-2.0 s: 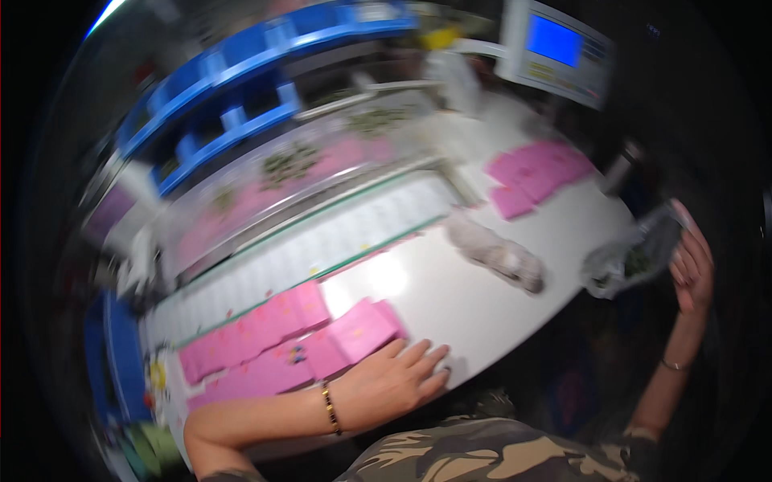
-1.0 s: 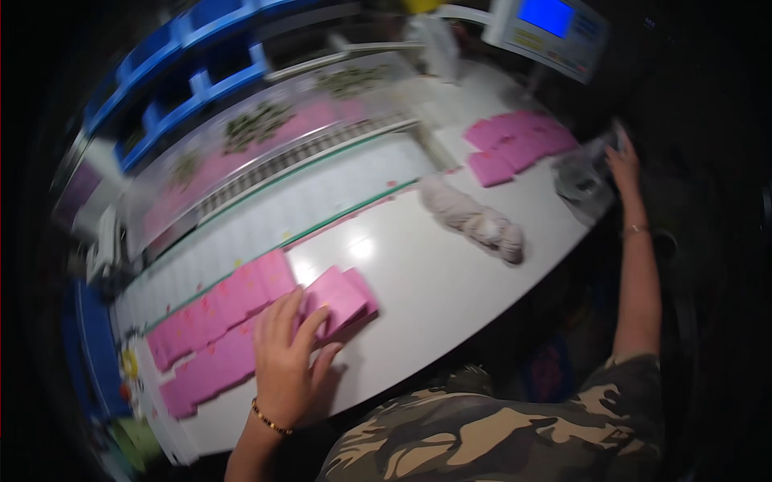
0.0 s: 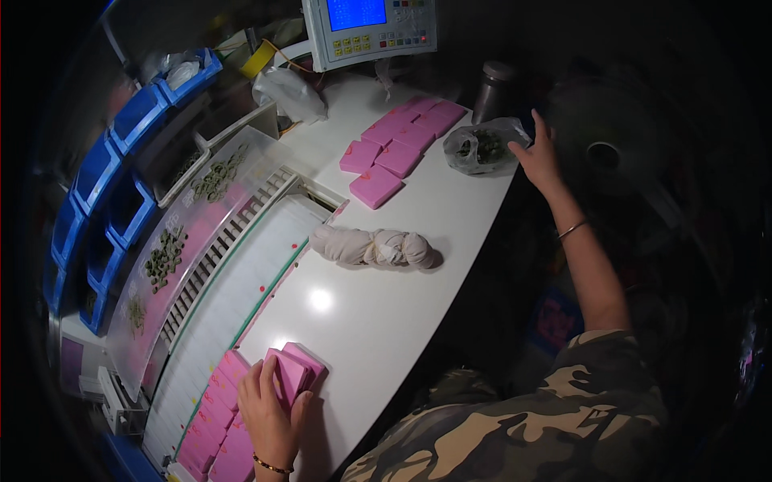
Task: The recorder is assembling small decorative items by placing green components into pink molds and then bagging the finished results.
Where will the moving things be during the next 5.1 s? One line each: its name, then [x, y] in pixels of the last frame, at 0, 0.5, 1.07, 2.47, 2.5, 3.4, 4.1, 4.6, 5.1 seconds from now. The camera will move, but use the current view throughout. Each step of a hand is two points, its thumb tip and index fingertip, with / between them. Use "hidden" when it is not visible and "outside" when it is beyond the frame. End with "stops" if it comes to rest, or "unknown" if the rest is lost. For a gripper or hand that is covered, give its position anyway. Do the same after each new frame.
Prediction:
pink two-part mold with yellow interior: [287, 376] [304, 361] [310, 360] [305, 359] [305, 357] [311, 362] [303, 355] [307, 352] [311, 348]
tied white cloth pouch: [375, 248] [375, 248] [375, 248] [375, 248] [375, 248] [310, 320] [352, 331] [387, 259] [395, 262]
left hand: [304, 399]/[271, 362] [313, 371]/[294, 350] [283, 340]/[272, 333] [338, 405]/[255, 342] [337, 404]/[254, 342] [341, 400]/[250, 339] [340, 397]/[257, 337] [340, 394]/[261, 338] [331, 396]/[255, 347]
right hand: [514, 142]/[534, 112] [360, 333]/[347, 316] [352, 382]/[350, 374] [519, 147]/[521, 140] [516, 148]/[515, 141] [300, 348]/[263, 356] [352, 365]/[311, 370] [363, 282]/[321, 267] [297, 312]/[301, 320]

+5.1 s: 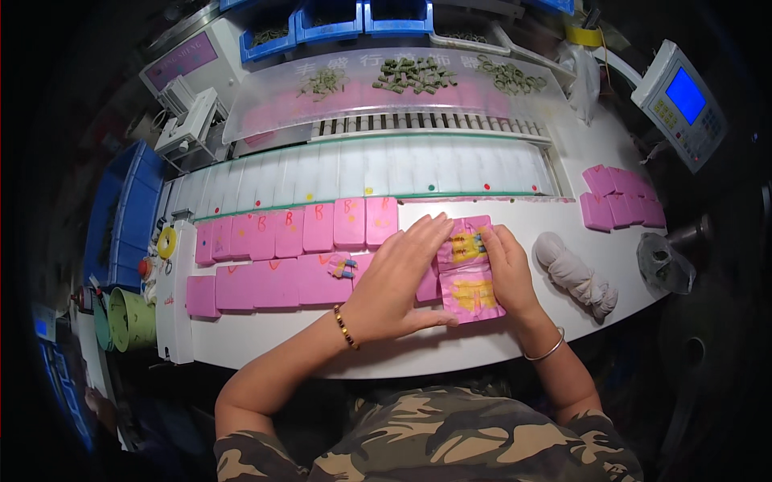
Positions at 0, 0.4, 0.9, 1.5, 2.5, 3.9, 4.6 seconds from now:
clear plastic bag of green pieces: [665, 264] [665, 264] [665, 264] [665, 264] [665, 264] [652, 262] [643, 162]
pink two-part mold with yellow interior: [469, 270] [475, 277] [486, 289] [481, 289] [487, 280] [412, 278] [432, 323]
small blue and yellow mold inserts: [343, 268] [339, 266] [542, 209] hidden [481, 254] hidden hidden
left hand: [453, 323]/[449, 225] [335, 271]/[331, 255] [521, 213]/[530, 205] [536, 228]/[532, 221] [472, 255]/[466, 235] [381, 260]/[404, 267] [394, 296]/[426, 295]
right hand: [484, 233]/[473, 241] [491, 240]/[487, 253] [501, 253]/[493, 261] [502, 252]/[493, 244] [510, 243]/[499, 250] [678, 258]/[681, 273] [692, 101]/[655, 75]

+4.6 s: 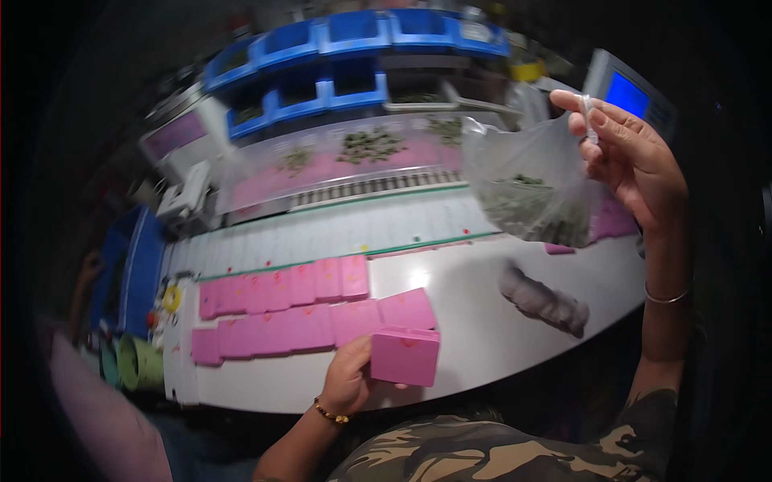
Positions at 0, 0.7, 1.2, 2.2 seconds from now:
clear plastic bag of green pieces: [531, 187] [180, 298] [172, 299] [126, 458]
pink two-part mold with yellow interior: [404, 357] [368, 368] [367, 365] [347, 309]
left hand: [368, 336]/[397, 334] [329, 360]/[362, 348] [330, 356]/[363, 344] [304, 313]/[326, 295]
right hand: [594, 109]/[560, 99] [148, 233]/[144, 231] [139, 245]/[134, 241] [378, 299]/[362, 269]

